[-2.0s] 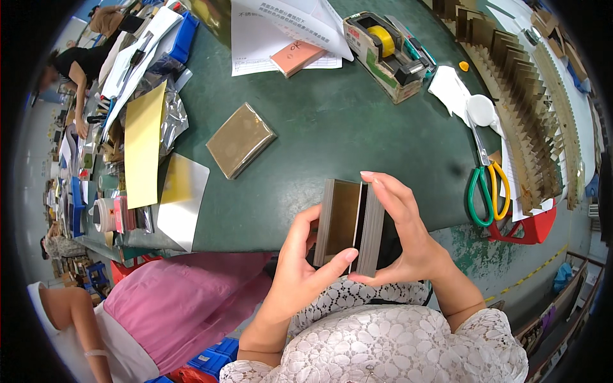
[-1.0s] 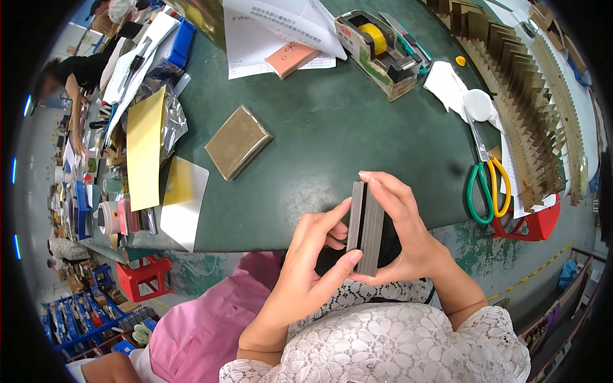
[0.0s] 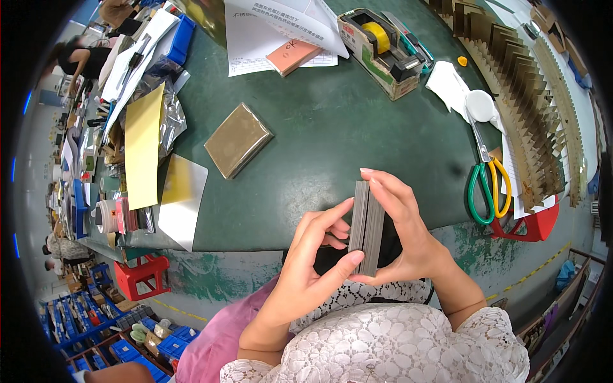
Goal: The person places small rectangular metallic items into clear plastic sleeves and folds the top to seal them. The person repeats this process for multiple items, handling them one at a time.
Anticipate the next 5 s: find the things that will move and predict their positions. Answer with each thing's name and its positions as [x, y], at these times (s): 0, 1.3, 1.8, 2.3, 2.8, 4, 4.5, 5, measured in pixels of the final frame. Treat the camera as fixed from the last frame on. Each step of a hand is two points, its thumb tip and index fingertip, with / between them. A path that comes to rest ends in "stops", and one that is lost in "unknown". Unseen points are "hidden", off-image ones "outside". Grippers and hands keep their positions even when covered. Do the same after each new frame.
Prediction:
stack of metal plates: [366, 227] [353, 225] [371, 227] [376, 227] [379, 219] [376, 221] [371, 224] [366, 227]
gold metal plate: hidden [341, 220] [331, 220] [350, 219] [236, 205] [185, 200] [179, 194] [215, 216]
left hand: [359, 257]/[348, 202] [358, 260]/[342, 240] [298, 241]/[299, 244] [299, 233]/[313, 240] [199, 221]/[213, 223] [181, 207]/[172, 196] [187, 205]/[164, 186] [194, 204]/[209, 209]

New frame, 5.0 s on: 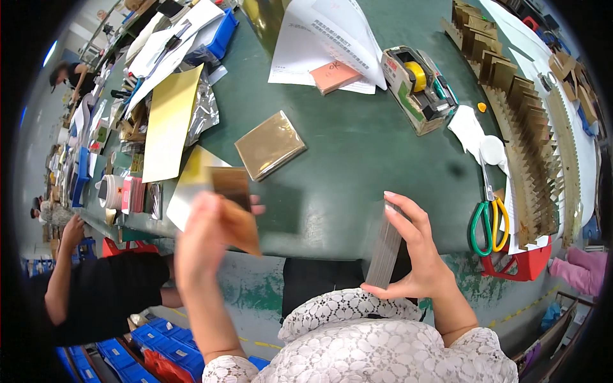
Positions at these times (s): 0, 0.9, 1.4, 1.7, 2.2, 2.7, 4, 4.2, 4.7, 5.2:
stack of metal plates: [382, 245] [390, 247] [386, 244] [384, 245] [403, 226] [444, 199] [393, 211] [395, 211] [388, 219] [398, 242]
gold metal plate: [236, 215] [356, 230] hidden hidden hidden hidden hidden hidden hidden hidden
white paper sheet: [161, 69] [161, 69] [161, 69] [161, 69] [161, 69] [161, 69] [161, 69] [161, 69] [161, 69] [149, 64]
left hand: [217, 200]/[230, 208] [347, 254]/[337, 210] [357, 292]/[369, 243] [378, 280]/[367, 236] [400, 263]/[401, 226] [422, 230]/[418, 201] [376, 218]/[376, 201] [373, 213]/[374, 197] [196, 93]/[198, 86] [164, 70]/[168, 67]
right hand: [364, 284]/[381, 212] [372, 286]/[396, 209] [365, 282]/[388, 205] [362, 274]/[385, 201] [389, 250]/[416, 188] [473, 175]/[444, 161] [427, 203]/[400, 195] [391, 229]/[399, 195] [391, 238]/[393, 209] [402, 243]/[396, 226]

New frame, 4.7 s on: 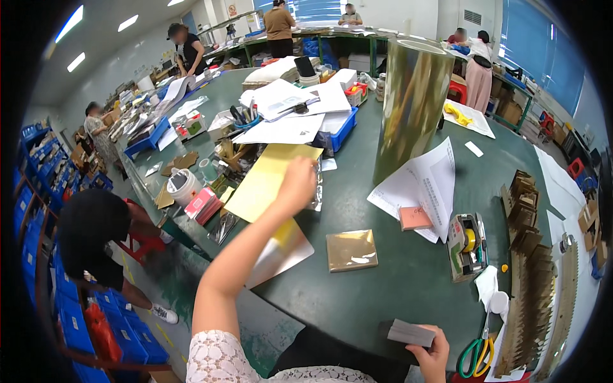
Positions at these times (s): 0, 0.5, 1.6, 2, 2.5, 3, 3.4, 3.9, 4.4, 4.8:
stack of metal plates: [409, 333] [410, 350] [406, 351] [408, 352] [405, 352] [401, 351] [406, 353] [405, 338] stops
clear plastic sleeve: hidden hidden hidden hidden hidden hidden [302, 114] [349, 276] [347, 280] [337, 243]
white paper sheet: [280, 130] [276, 110] [277, 93] [277, 94] [278, 92] [271, 96] [287, 121] stops
left hand: [311, 171]/[314, 165] [284, 124]/[287, 122] [279, 118]/[278, 116] [281, 118]/[283, 119] [289, 121]/[287, 121] [284, 122]/[279, 123] [289, 106]/[290, 108] [347, 308]/[357, 298] [316, 261]/[306, 257] [310, 232]/[311, 227]
right hand: [405, 347]/[416, 327] [413, 352]/[413, 339] [416, 361]/[414, 343] [417, 364]/[415, 344] [414, 362]/[415, 345] [405, 361]/[411, 341] [405, 361]/[415, 342] [402, 350]/[414, 330] [396, 350]/[410, 330] [397, 350]/[411, 329]

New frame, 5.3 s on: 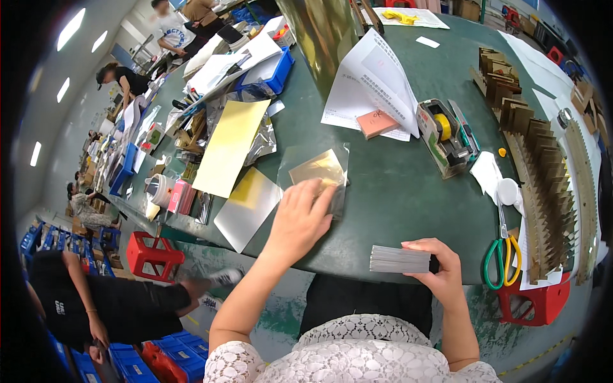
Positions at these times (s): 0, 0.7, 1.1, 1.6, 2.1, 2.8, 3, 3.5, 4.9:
stack of metal plates: [400, 259] [395, 253] [397, 253] [396, 254] [397, 249] [403, 258] [404, 254] [401, 261] [343, 255]
clear plastic sleeve: [316, 180] [378, 192] [372, 215] [377, 203] [398, 245] [417, 262] [417, 256] [411, 262] [352, 257]
left hand: [326, 215]/[331, 189] [354, 229]/[358, 223] [367, 277]/[374, 268] [377, 266]/[311, 195] [377, 266]/[376, 217] [381, 270]/[393, 242] [387, 268]/[389, 237] [377, 266]/[384, 243] [336, 265]/[334, 244]
right hand: [405, 272]/[410, 248] [401, 270]/[408, 244] [402, 268]/[410, 242] [403, 271]/[408, 244] [404, 271]/[410, 239] [410, 279]/[416, 242] [411, 274]/[415, 249] [414, 278]/[416, 249] [368, 277]/[388, 213]

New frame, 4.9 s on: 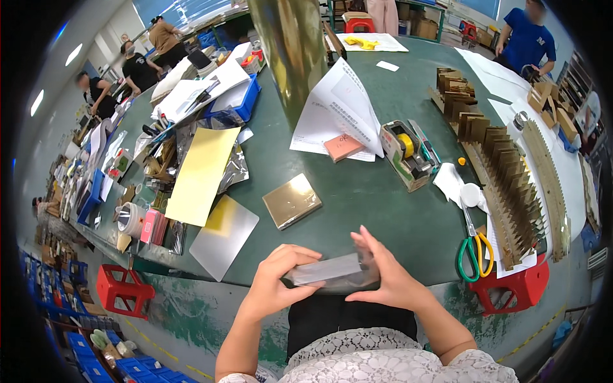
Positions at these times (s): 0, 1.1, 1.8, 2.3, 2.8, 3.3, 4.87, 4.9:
stack of metal plates: [326, 271] [343, 273] [362, 270] [363, 263] [363, 267] [368, 262] stops
clear plastic sleeve: [335, 272] [349, 277] [366, 271] [365, 263] [363, 267] [368, 262] stops
left hand: [321, 281]/[317, 261] [311, 287]/[313, 271] [342, 281]/[351, 262] [347, 279]/[353, 255] [342, 280]/[349, 262] [339, 258]/[345, 256] [347, 260]/[338, 254] [346, 258]/[339, 252]
right hand: [351, 289]/[364, 228] [408, 246]/[411, 204] [381, 281]/[384, 236] [394, 262]/[391, 258] [399, 259]/[395, 254] [412, 254]/[396, 251] [407, 252]/[400, 244] [406, 252]/[400, 244]

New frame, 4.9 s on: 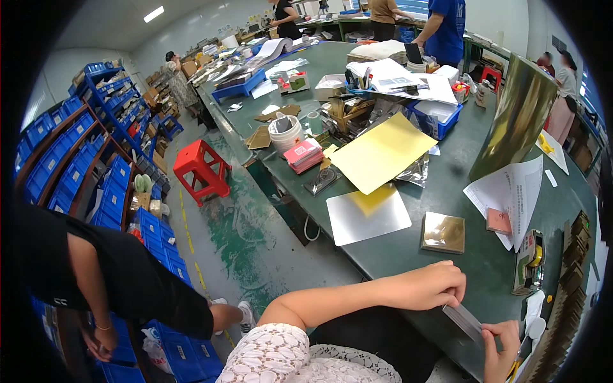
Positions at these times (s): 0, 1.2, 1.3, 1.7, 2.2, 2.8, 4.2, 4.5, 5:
stack of metal plates: [465, 322] [462, 323] [461, 323] [456, 325] [447, 316] [451, 321] [455, 326] [457, 326] [454, 321]
clear plastic sleeve: [465, 322] [462, 325] [461, 325] [459, 327] [447, 316] [455, 325] [456, 329] [459, 328] [454, 321]
left hand: [454, 306]/[452, 298] [450, 309]/[457, 305] [448, 310]/[455, 304] [442, 310]/[444, 305] [442, 308]/[441, 304] [447, 306]/[448, 293] [454, 314]/[457, 299] [457, 313]/[460, 300] [456, 320]/[462, 300]
right hand: [487, 333]/[489, 324] [483, 331]/[488, 333] [483, 332]/[486, 335] [481, 336]/[481, 340] [450, 324]/[458, 321] [537, 288]/[541, 284] [459, 323]/[468, 314] [468, 333]/[476, 316] [457, 344]/[468, 325]

